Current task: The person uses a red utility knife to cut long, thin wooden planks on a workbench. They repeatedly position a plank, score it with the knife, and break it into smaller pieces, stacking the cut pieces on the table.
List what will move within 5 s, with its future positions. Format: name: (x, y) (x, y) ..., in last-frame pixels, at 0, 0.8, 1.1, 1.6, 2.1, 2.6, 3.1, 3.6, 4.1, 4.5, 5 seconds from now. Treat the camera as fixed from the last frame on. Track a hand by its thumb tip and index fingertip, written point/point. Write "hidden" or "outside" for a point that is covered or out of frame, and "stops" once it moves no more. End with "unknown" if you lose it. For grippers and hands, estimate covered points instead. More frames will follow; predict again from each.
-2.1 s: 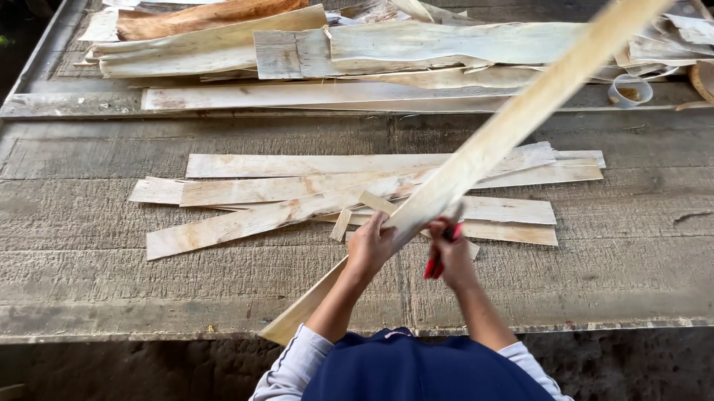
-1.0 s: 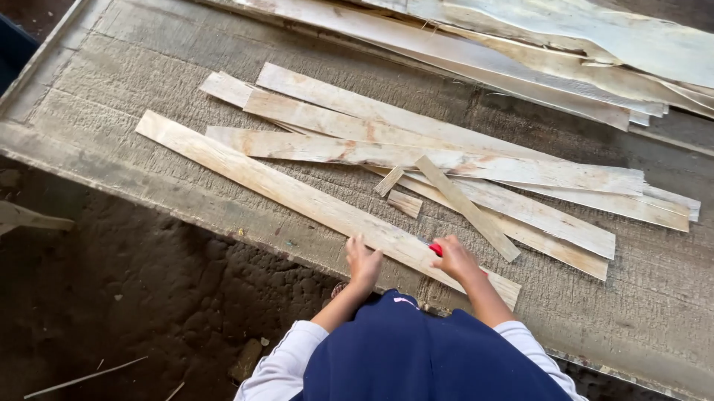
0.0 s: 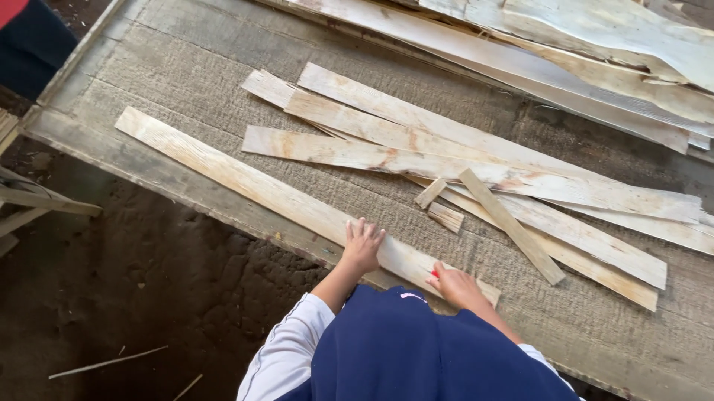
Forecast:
long pale wooden plank: (299, 208) (238, 199) (221, 193) (216, 196) (215, 196) stops
long plank with dark brown stains: (457, 170) (457, 170) (457, 170) (457, 170) (457, 170) (457, 170) (457, 170) (461, 166) (461, 169) (479, 153) (475, 166)
red utility knife: (446, 278) hidden hidden (361, 260) (365, 261) (369, 263) (449, 227) (453, 202) (466, 213) (486, 187) (496, 207)
left hand: (373, 262)/(383, 232) (312, 230)/(313, 218) (306, 230)/(302, 216) (305, 232)/(301, 216) (313, 237)/(311, 223) (311, 235)/(314, 225) (365, 205)/(365, 196) (405, 175)/(407, 145) (401, 176)/(406, 148) (400, 170)/(407, 135) (426, 177)/(451, 139)
right hand: (429, 281)/(438, 275) (358, 262)/(360, 253) (341, 256)/(345, 249) (348, 262)/(353, 257) (352, 266)/(355, 261) (356, 262)/(361, 257) (435, 225)/(435, 202) (451, 205)/(438, 190) (451, 207)/(453, 192) (482, 165)/(486, 174) (504, 189)/(499, 193)

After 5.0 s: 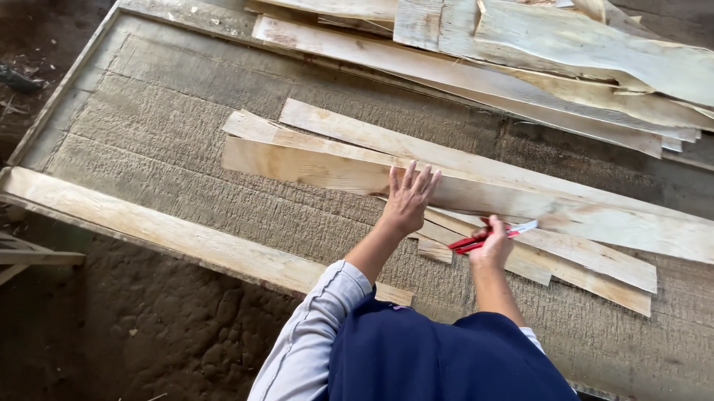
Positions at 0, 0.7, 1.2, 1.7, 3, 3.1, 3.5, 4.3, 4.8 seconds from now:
long plank with dark brown stains: (463, 195) (409, 221) (410, 233) (392, 221) (292, 230) (292, 230) (282, 230) (291, 233) (291, 233)
red utility knife: (489, 237) (477, 243) (470, 270) (482, 265) (518, 307) (514, 294) (517, 276) (528, 267) (559, 280)
narrow wooden straightedge: (482, 250) (482, 250) (482, 250) (482, 250) (482, 250) (482, 250) (487, 255) (498, 244) (523, 252)
small narrow wood offcut: (421, 228) (421, 228) (421, 228) (421, 228) (421, 228) (421, 228) (421, 228) (421, 228) (436, 232)
left hand: (417, 213)/(438, 175) (368, 230)/(380, 211) (373, 243)/(380, 220) (364, 211)/(365, 208) (396, 255)/(396, 244) (404, 267)/(404, 245) (415, 285)/(414, 252) (434, 263)/(444, 251) (420, 239)/(422, 227)
right hand: (494, 219)/(490, 223) (475, 223)/(481, 225) (463, 251)/(467, 254) (487, 242)/(488, 250) (517, 292)/(528, 289) (508, 282)/(511, 276) (496, 269)/(501, 262) (502, 258)/(510, 253) (541, 264)/(534, 262)

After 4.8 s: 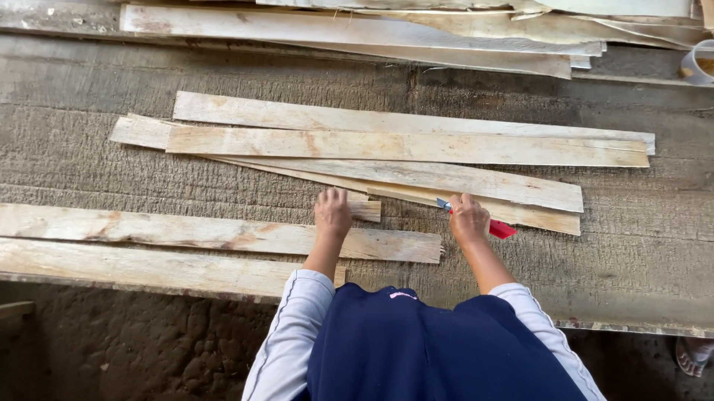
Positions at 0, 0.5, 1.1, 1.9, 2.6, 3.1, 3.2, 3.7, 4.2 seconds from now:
long plank with dark brown stains: (199, 232) (200, 229) (203, 222) (221, 224) (220, 223) stops
red utility knife: (477, 219) (483, 221) (439, 266) (444, 303) (433, 299) (432, 298) (432, 298) (442, 276) (434, 265)
narrow wooden straightedge: (433, 199) (440, 196) (429, 243) (430, 265) (422, 260) (419, 258) (419, 258) (418, 254) (417, 249)
small rectangular wood offcut: (364, 209) (362, 195) stops
long tan wooden plank: (368, 187) (370, 173) (365, 168) stops
left hand: (344, 208)/(343, 196) (378, 232)/(377, 221) (378, 247)/(380, 217) (398, 252)/(415, 234) (399, 246)/(408, 230) (410, 250)/(407, 230) (408, 253)/(408, 230) stops
right hand: (459, 208)/(453, 208) (466, 210)/(460, 209) (413, 259)/(428, 239) (407, 285)/(433, 257) (397, 281)/(425, 254) (396, 280)/(424, 253) (395, 280)/(423, 253) (432, 252)/(435, 246) (416, 241)/(432, 231)

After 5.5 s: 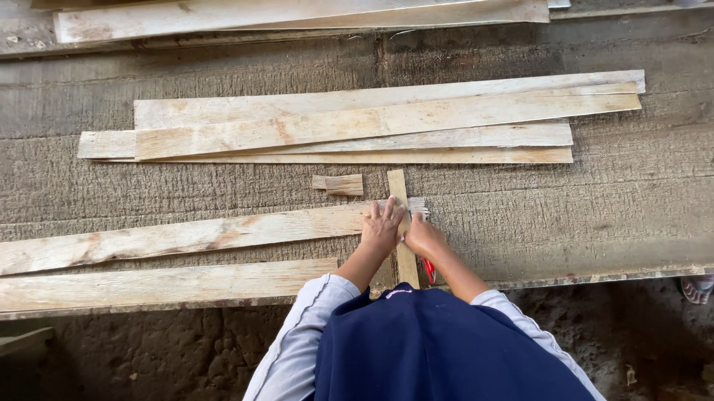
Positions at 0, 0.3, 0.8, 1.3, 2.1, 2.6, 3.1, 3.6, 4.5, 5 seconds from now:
red utility knife: (426, 258) (427, 272) (429, 247) (425, 243) (437, 279) (425, 246) (431, 268) (433, 262) (429, 260) (434, 274)
right hand: (405, 233)/(413, 226) (405, 242)/(415, 238) (408, 220)/(416, 217) (404, 220)/(411, 215) (409, 253)/(419, 247) (403, 220)/(413, 212) (399, 241)/(415, 235) (412, 234)/(421, 226) (405, 238)/(415, 230) (404, 248)/(418, 239)

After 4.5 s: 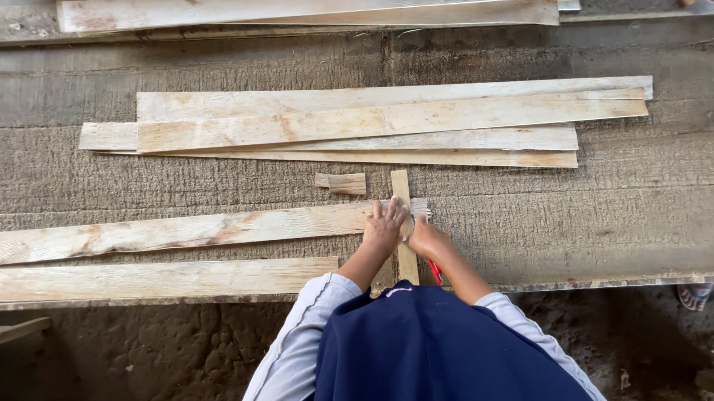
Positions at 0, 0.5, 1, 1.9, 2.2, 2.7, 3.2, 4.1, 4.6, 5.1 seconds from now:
long plank with dark brown stains: (199, 231) (198, 230) (198, 230) (199, 228) (200, 231) (204, 231) (205, 240) (196, 233) (187, 229) (182, 232)
red utility knife: (431, 261) (436, 276) (427, 245) (435, 277) (461, 229) stops
narrow wooden straightedge: (405, 234) (405, 234) (405, 234) (405, 234) (406, 237) (438, 226) (463, 222) stops
frayed plank end piece: hidden hidden hidden hidden (420, 210) (430, 211) (439, 212) (443, 202) (410, 182) (391, 164)
left hand: (401, 239)/(403, 211) (401, 241)/(402, 212) (403, 240)/(403, 212) (403, 240)/(402, 210) (403, 238)/(403, 208) (383, 234)/(393, 204) (410, 241)/(408, 200) (381, 202)/(368, 199) (367, 209)/(357, 202) (338, 226)/(343, 211)
right hand: (408, 238)/(417, 230) (406, 248)/(420, 239) (409, 219)/(414, 216) (414, 252)/(418, 246) (448, 227)/(458, 222) (428, 234)/(442, 217) (437, 191)/(432, 201) (429, 192)/(443, 204) (413, 174)/(413, 169) (448, 224)/(465, 213)

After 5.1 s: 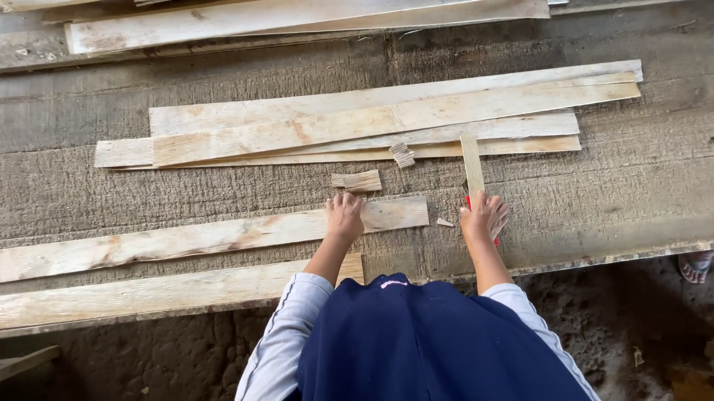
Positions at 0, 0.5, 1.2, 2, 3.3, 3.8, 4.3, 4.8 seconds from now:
long plank with dark brown stains: (206, 237) (224, 230) (241, 236) (295, 222) (449, 150) (441, 105) (335, 150) (442, 214)
narrow wooden straightedge: (477, 204) (483, 205) (497, 180) (419, 182) stops
left hand: (357, 221)/(360, 206) (346, 207)/(354, 196) (371, 213)/(377, 199) (390, 208)/(393, 184) (422, 168)/(423, 152) (424, 144)/(421, 139) (380, 175)/(377, 163) (407, 239)/(407, 243)
right hand: (464, 210)/(480, 197) (467, 207)/(478, 197) (485, 190)/(495, 177) (502, 166)/(499, 168) (405, 194)/(403, 180) (402, 205)/(394, 190) (469, 186)/(462, 152) (469, 221)/(459, 189)

